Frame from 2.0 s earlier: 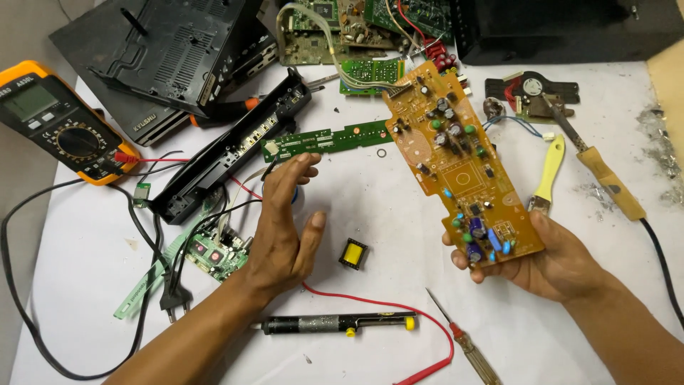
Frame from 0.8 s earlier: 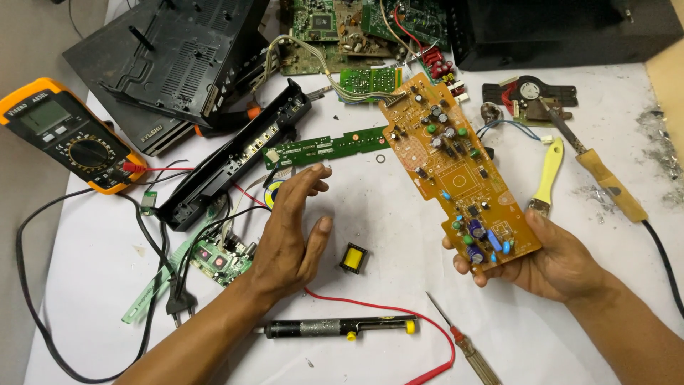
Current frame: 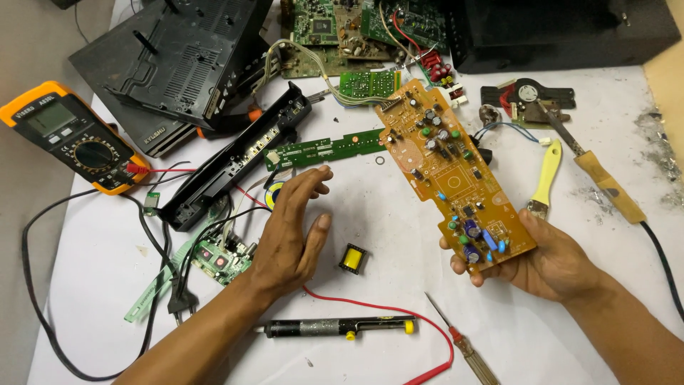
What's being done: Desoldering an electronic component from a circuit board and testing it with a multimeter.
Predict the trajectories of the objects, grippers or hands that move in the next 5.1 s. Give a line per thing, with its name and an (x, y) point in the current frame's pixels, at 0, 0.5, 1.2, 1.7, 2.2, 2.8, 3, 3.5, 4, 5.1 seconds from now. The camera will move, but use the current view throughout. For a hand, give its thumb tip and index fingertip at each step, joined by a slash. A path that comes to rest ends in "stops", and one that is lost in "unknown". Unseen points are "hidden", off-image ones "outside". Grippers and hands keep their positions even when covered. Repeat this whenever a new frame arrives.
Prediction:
large orange and green circuit board: (454, 176) (453, 178) (460, 156) (414, 190) (406, 217) (399, 225) (398, 225) stops
small yellow transformer: (353, 259) (353, 259) (353, 259) (353, 259) (358, 257) (360, 243) (359, 237) (355, 227) (366, 236) (437, 257)
left hand: (325, 218)/(321, 176) (326, 220)/(325, 177) (333, 223)/(332, 182) (357, 270)/(371, 237) (365, 278)/(363, 234) (366, 266)/(350, 208) (364, 258)/(346, 202) (357, 252)/(338, 198) (366, 261)/(356, 209) (374, 267)/(372, 238)
right hand: (526, 213)/(454, 216) (526, 212)/(455, 216) (521, 222)/(462, 222) (464, 245)/(463, 198) (453, 257)/(445, 198) (447, 265)/(435, 203) (444, 261)/(431, 204) (443, 259)/(432, 200) (436, 271)/(435, 209) (450, 269)/(441, 243)

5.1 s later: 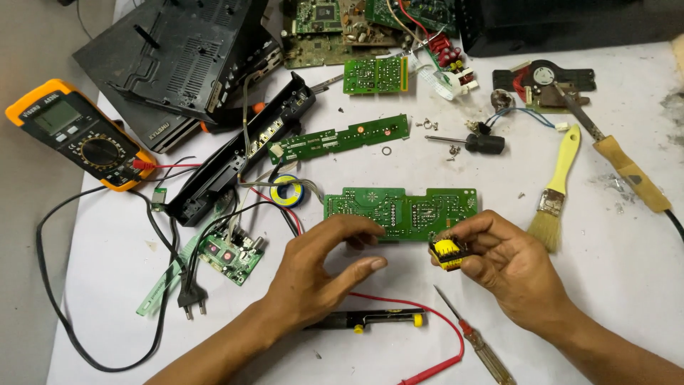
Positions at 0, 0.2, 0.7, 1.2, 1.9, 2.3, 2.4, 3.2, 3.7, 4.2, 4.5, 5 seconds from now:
small yellow transformer: (447, 251) (444, 258) (440, 263) (431, 258) (418, 269) (418, 266) (418, 266) (418, 266) hidden hidden hidden (428, 256)
black multimeter probe: (292, 224) (292, 224) (292, 224) (292, 224) (292, 224) (292, 224) (292, 224) (243, 262) (267, 269) (339, 244) (346, 247) (333, 253)
left hand: (381, 262)/(380, 232) (396, 280)/(397, 243) (403, 285)/(412, 249) (342, 230)/(342, 215) (232, 221)/(214, 221) (227, 239)/(214, 226) (221, 256)/(210, 230) (118, 207)/(140, 195) (233, 214)/(238, 199) (354, 278)/(352, 257) (351, 257)/(339, 238) (344, 252)/(352, 257)
right hand: (461, 263)/(451, 236) (457, 270)/(450, 243) (452, 276)/(447, 251) (444, 278)/(447, 242) (447, 285)/(433, 242) (451, 285)/(443, 242) (452, 283)/(447, 245) (407, 306)/(394, 272) (280, 292)/(270, 273) (320, 245)/(347, 261) (328, 265)/(351, 287) (456, 268)/(409, 262)

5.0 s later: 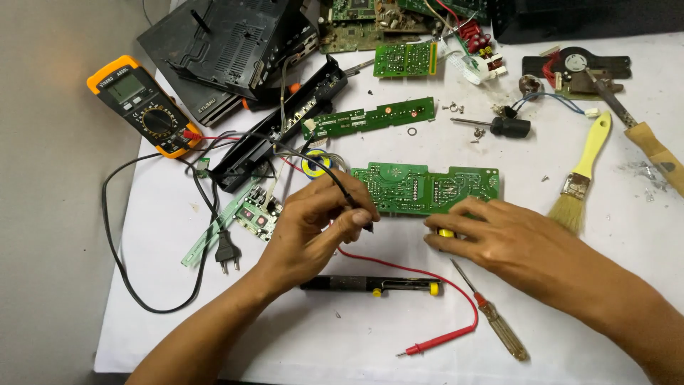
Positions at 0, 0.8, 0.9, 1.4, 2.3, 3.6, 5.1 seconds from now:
small yellow transformer: (447, 231) (425, 235) stops
black multimeter probe: (357, 211) (374, 218) (377, 223) (389, 227) (391, 235) stops
red multimeter probe: (438, 341) (438, 341) (438, 341) (438, 341) (481, 334) (479, 257) (474, 255)
left hand: (367, 210)/(374, 218) (392, 228)/(385, 225) (395, 232)/(385, 224) (403, 234)/(392, 223) (409, 246)/(396, 229) stops
right hand: (474, 245)/(427, 238) (417, 250)/(427, 222) (417, 254)/(426, 221) (506, 317)/(481, 301) (484, 337)/(476, 320) (464, 259)/(454, 236) (448, 245)/(452, 237)

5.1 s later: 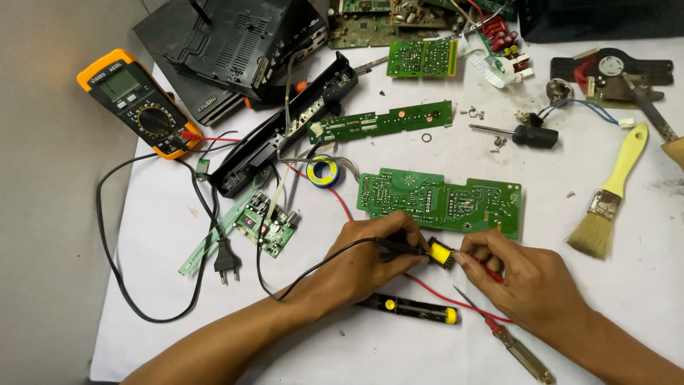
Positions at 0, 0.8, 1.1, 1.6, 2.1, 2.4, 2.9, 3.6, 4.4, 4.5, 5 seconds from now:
black multimeter probe: (401, 246) (396, 240) (397, 242) (399, 245) (393, 238) (395, 246) (379, 235) (387, 236) (393, 245) stops
red multimeter probe: (491, 273) (491, 271) (491, 270) (491, 269) (490, 270) (490, 266) (484, 271) (478, 265) (481, 264) (479, 263) (488, 264)
right hand: (462, 260)/(467, 251) (464, 262)/(468, 249) (463, 262)/(466, 248) (463, 262)/(465, 249) (461, 260)/(464, 248) (462, 256)/(465, 243) (454, 285)/(443, 243) (446, 272)/(449, 237) (448, 266)/(452, 235) (446, 267)/(450, 236) (458, 277)/(470, 253)

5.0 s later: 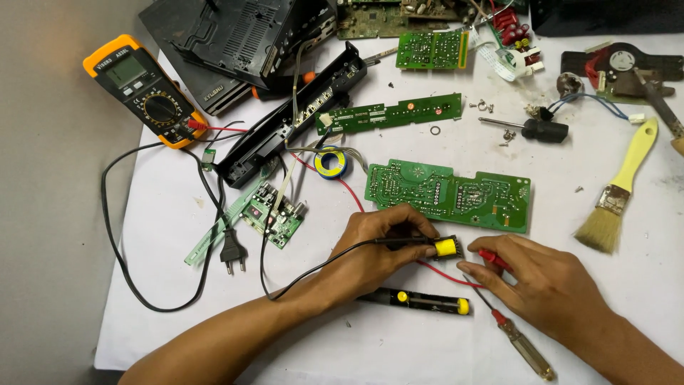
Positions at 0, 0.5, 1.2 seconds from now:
right hand: (465, 272)/(477, 248) (477, 270)/(471, 252) (482, 270)/(465, 239)

